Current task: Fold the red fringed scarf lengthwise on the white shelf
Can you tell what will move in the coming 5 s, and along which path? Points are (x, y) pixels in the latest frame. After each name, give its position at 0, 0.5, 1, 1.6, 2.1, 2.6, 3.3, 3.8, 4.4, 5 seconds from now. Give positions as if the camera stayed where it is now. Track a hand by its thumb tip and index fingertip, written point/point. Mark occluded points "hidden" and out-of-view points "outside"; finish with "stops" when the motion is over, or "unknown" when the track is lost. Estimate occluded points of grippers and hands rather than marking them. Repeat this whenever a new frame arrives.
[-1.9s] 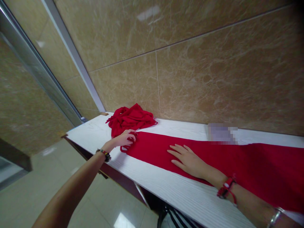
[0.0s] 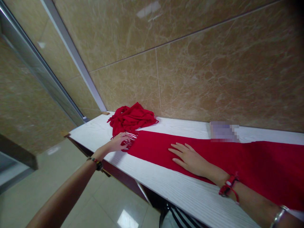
red fringed scarf: (221, 159) (221, 160) (221, 159) (222, 162) (222, 162) (222, 162) (222, 162) (197, 156) (202, 154) (274, 156)
left hand: (125, 143)/(128, 140) (131, 141)/(135, 141) (134, 142)/(134, 142) (134, 142)/(136, 135) (152, 141)/(150, 132) (155, 140)/(155, 133) (187, 145)/(185, 136) (180, 138)/(182, 133) (187, 136)/(187, 136) (214, 114)/(209, 115)

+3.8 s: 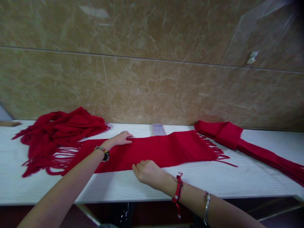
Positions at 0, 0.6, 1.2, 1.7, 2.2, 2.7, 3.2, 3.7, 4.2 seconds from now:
red fringed scarf: (138, 152) (140, 149) (164, 138) (205, 141) (208, 144) (194, 141) (191, 140) (197, 144) (199, 143)
left hand: (131, 142)/(133, 138) (136, 139)/(137, 140) (151, 119)/(149, 121) (197, 120)/(196, 122) (193, 130)/(191, 127) (164, 153)/(170, 151) (160, 146)/(164, 149) (164, 156)/(169, 157) (161, 151)/(165, 152)
right hand: (138, 170)/(135, 169) (138, 166)/(138, 168) (163, 145)/(160, 147) (224, 144)/(218, 145) (218, 153)/(213, 152) (194, 154)/(189, 147) (195, 154)/(189, 151) (201, 155)/(197, 156) (205, 154)/(200, 155)

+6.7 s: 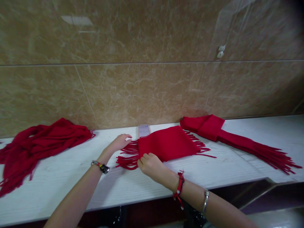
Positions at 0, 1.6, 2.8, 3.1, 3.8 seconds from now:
red fringed scarf: (164, 144) (173, 142) (172, 143) (176, 140) (174, 139)
left hand: (131, 140)/(132, 138) (169, 124)/(170, 123) (162, 137)/(154, 128) (155, 131)/(151, 127) (150, 129)/(150, 129)

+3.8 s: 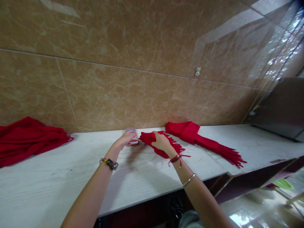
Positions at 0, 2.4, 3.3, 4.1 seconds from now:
red fringed scarf: (160, 143) (113, 166) (95, 166) (94, 166)
left hand: (139, 134)/(138, 133) (108, 150)/(107, 138) (91, 168)/(106, 156) unknown
right hand: (154, 142)/(153, 132) (138, 158)/(136, 148) (160, 148)/(157, 149) (164, 145)/(160, 144)

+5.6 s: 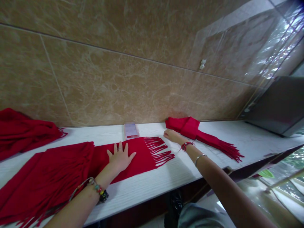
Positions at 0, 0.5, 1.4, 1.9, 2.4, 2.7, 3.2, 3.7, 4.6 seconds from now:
red fringed scarf: (95, 163) (95, 163) (96, 162) (96, 163) (96, 163) (96, 163) (96, 167) (95, 169) (109, 166)
right hand: (163, 134)/(163, 136) (161, 141)/(160, 143) (167, 141)/(164, 142) (174, 146)/(173, 149) (145, 154)/(141, 144) (152, 151)/(148, 143) (133, 159)/(130, 149) (143, 157)/(140, 147) (158, 153)/(154, 142)

